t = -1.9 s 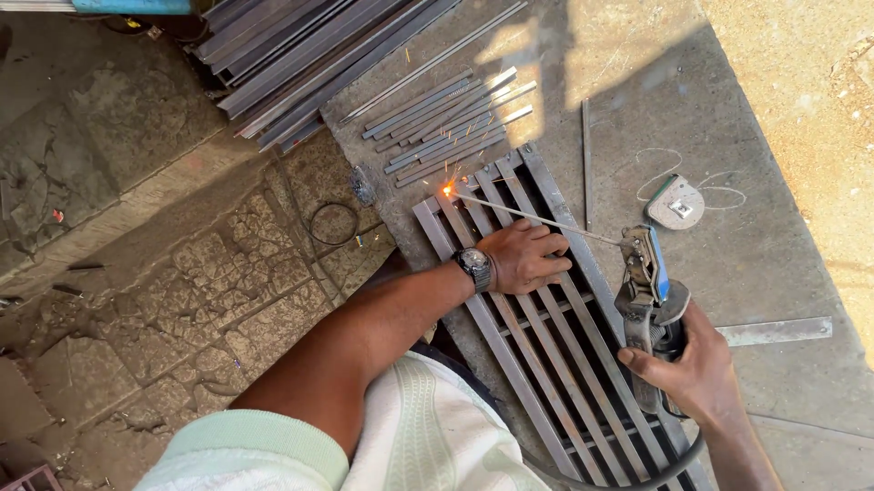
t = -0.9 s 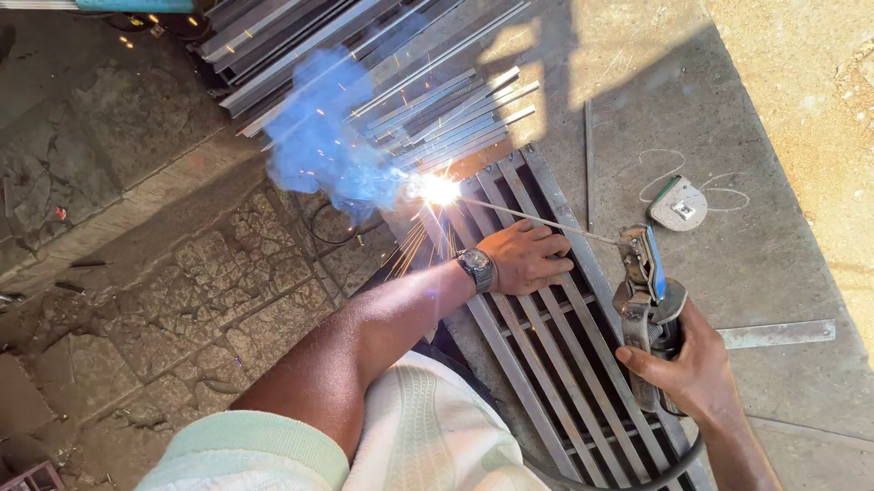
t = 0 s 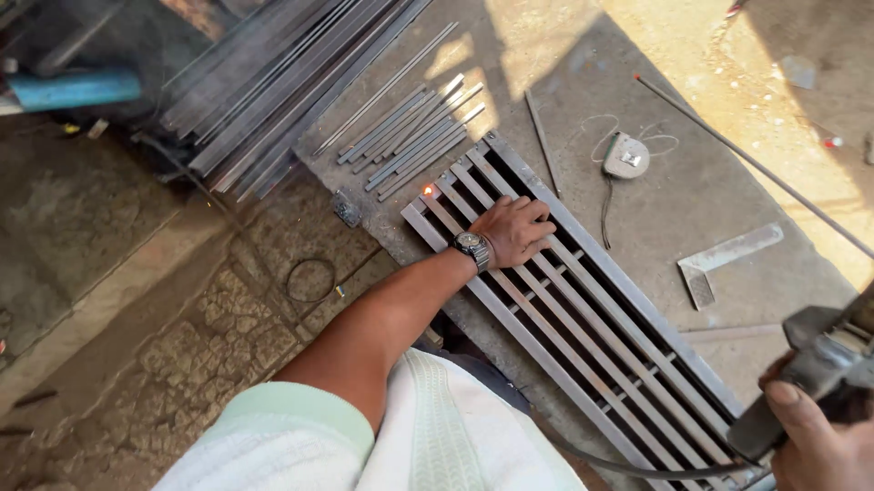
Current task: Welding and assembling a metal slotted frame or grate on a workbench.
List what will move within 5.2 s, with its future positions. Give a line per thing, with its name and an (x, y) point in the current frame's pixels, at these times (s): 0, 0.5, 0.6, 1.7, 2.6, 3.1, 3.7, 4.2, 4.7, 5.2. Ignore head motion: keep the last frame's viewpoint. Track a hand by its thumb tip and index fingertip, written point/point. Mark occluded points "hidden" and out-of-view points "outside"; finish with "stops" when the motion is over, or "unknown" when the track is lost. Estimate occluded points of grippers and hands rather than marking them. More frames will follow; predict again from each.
welding electrode holder with rod: (813, 371) outside outside outside outside outside outside outside outside outside
left hand: (545, 245)/(550, 230) (542, 277)/(577, 216) (541, 272)/(576, 211) (614, 324)/(643, 275) (610, 375)/(640, 294) (608, 379)/(640, 297) (604, 372)/(638, 289) (605, 370)/(641, 286) (616, 331)/(629, 283) (612, 316)/(634, 270)
right hand: (770, 386)/(795, 383) outside outside outside outside outside outside outside outside outside

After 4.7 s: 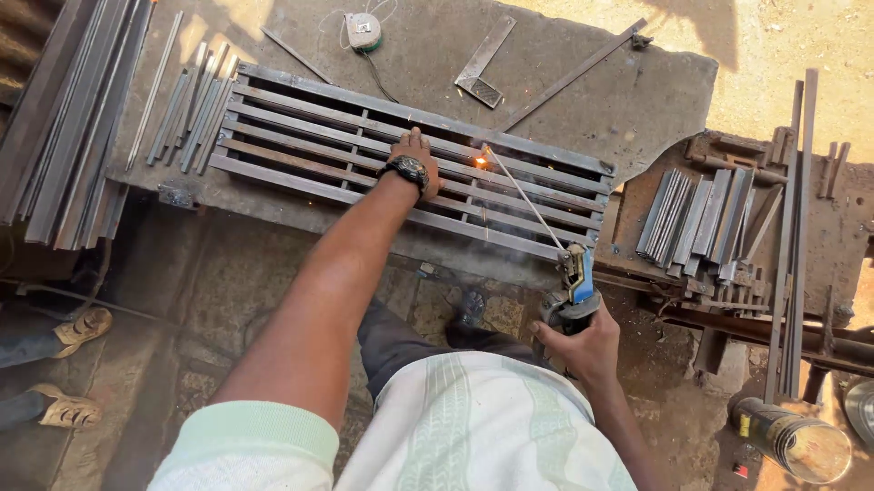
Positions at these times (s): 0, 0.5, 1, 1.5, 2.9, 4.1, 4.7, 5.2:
welding electrode holder with rod: (575, 295) (559, 310) stops
left hand: (441, 185)/(426, 145) (436, 179)/(423, 135) (433, 170)/(425, 135) (429, 167)/(422, 135) (432, 170)/(422, 138) (426, 168)/(426, 156) (428, 156)/(426, 155) (428, 167)/(427, 159)
right hand: (537, 324)/(564, 301) (530, 343)/(552, 311) (526, 342)/(550, 311) (526, 342)/(553, 314) (525, 343)/(549, 308) (526, 351)/(549, 320) stops

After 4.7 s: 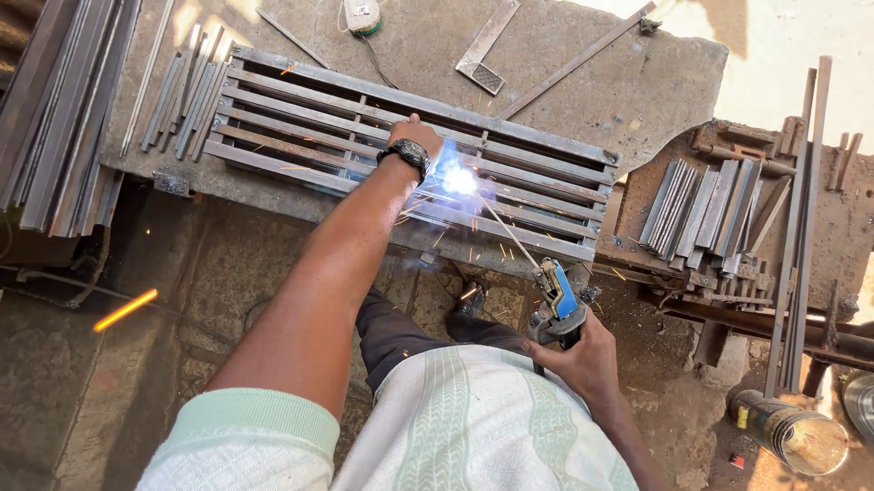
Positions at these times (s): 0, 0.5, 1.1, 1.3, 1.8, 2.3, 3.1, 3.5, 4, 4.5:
left hand: (429, 148)/(428, 146) (429, 159)/(428, 151) (429, 153)/(427, 152) (426, 166)/(426, 150) (429, 178)/(424, 137) (423, 195)/(423, 133) (422, 195)/(426, 134) (426, 170)/(425, 133) (421, 198)/(430, 147) (434, 152)/(420, 125)

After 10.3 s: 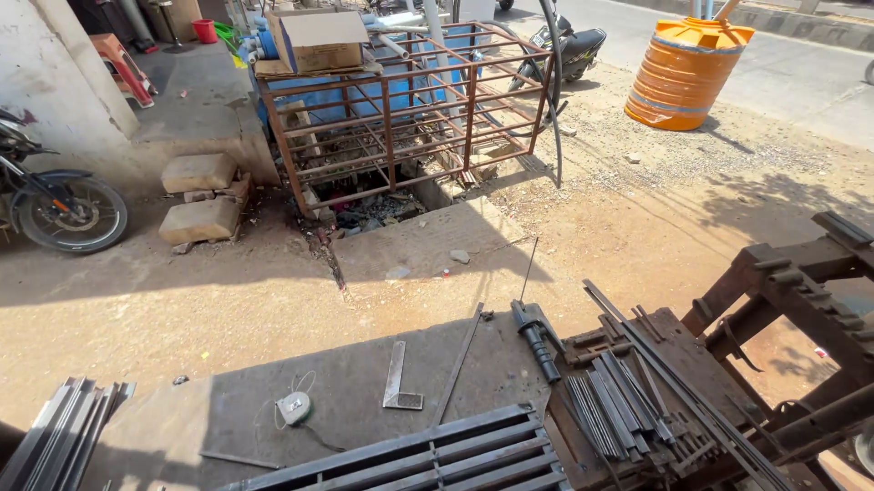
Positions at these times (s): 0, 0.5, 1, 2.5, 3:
slotted metal grate: (425, 485) (449, 471) (544, 488) outside outside

